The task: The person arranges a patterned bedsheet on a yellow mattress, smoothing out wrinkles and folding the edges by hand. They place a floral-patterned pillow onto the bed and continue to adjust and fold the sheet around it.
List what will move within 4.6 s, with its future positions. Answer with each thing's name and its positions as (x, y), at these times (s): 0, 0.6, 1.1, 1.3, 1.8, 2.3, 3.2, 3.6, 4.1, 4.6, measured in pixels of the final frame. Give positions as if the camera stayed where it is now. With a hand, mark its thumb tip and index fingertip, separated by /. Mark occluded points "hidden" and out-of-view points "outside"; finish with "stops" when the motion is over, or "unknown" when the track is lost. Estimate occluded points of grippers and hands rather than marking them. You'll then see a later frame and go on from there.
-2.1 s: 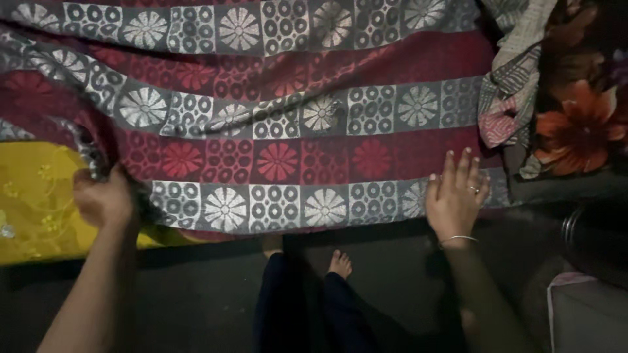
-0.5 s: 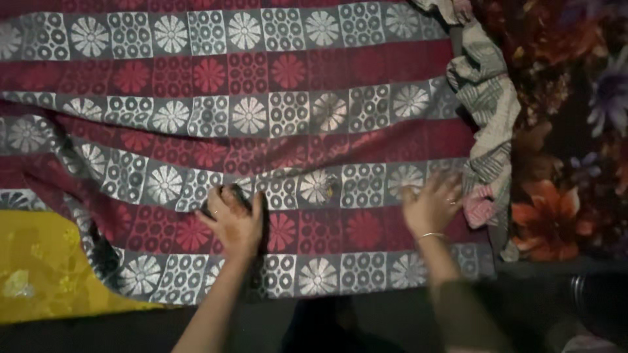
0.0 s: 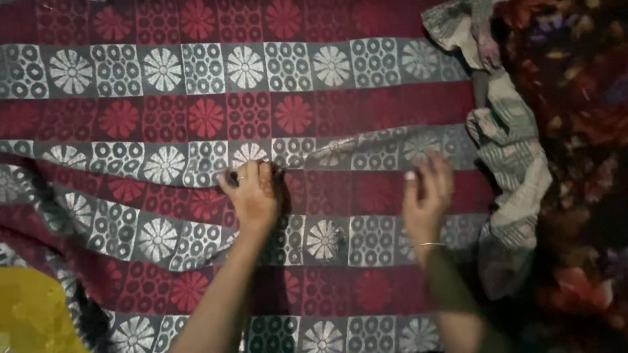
red and gray patterned bedsheet: (250, 147) (248, 143) (266, 142) (271, 147) (265, 152) (278, 150) (316, 118) (331, 114) (291, 124) (250, 133)
left hand: (277, 174)/(272, 169) (272, 148)/(265, 133) (284, 142)/(280, 133) (281, 133)/(279, 123) (273, 122)/(268, 102) (263, 119)/(261, 109) (275, 25)/(275, 33) (370, 103)/(361, 71) (213, 135)/(187, 113) (185, 153)/(167, 135)
right hand: (407, 177)/(415, 164) (319, 185)/(324, 160) (366, 141)/(370, 124) (365, 133)/(367, 128) (403, 138)/(423, 116) (387, 115)/(388, 111) (423, 33)/(426, 27) (455, 74)/(491, 64) (332, 130)/(341, 102) (309, 149)/(310, 120)

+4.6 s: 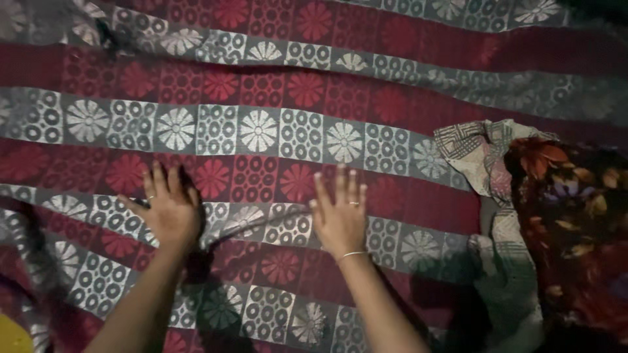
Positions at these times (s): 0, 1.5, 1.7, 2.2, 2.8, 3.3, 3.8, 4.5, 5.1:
red and gray patterned bedsheet: (260, 176) (269, 185) (280, 182) (286, 193) (294, 210) (309, 222) (325, 235) (335, 252) (305, 230)
left hand: (191, 185)/(177, 164) (276, 241)/(276, 232) (272, 239)/(281, 225) (261, 259)/(257, 241) (232, 291)/(228, 278) (206, 270)/(156, 285) (204, 316)/(182, 314) (328, 341)/(316, 313) (393, 334)/(385, 298)
right hand: (316, 204)/(324, 175) (364, 236)/(387, 216) (428, 236)/(472, 228) (329, 273)/(331, 242) (365, 281)/(385, 251) (336, 319)/(362, 280) outside/(333, 336) (432, 349)/(455, 327) outside

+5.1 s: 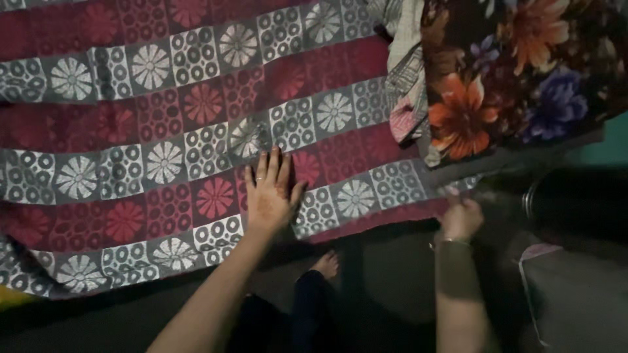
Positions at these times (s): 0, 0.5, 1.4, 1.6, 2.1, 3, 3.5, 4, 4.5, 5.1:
red and gray patterned bedsheet: (206, 123) (191, 87) outside outside outside outside outside outside outside outside
left hand: (303, 186)/(285, 155) (282, 164)/(256, 136) (233, 10)/outside (238, 11)/outside (243, 8)/outside outside outside outside outside outside
right hand: (449, 191)/(453, 197) (336, 187)/(345, 165) (300, 50)/(312, 3) (305, 49)/(319, 8) outside outside outside outside outside outside

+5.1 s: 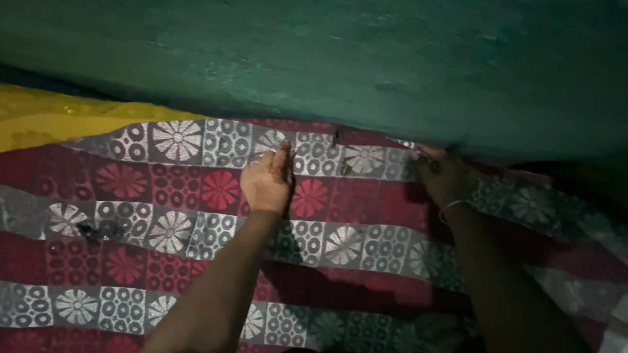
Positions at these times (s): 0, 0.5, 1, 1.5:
red and gray patterned bedsheet: (280, 250) (286, 256) (301, 266) (294, 247)
left hand: (292, 153)/(288, 147) (282, 151)/(276, 151) (257, 204)/(249, 197) (203, 125)/(185, 111)
right hand: (419, 160)/(422, 149) (415, 166)/(416, 162) (409, 233)/(412, 215) (458, 174)/(481, 147)

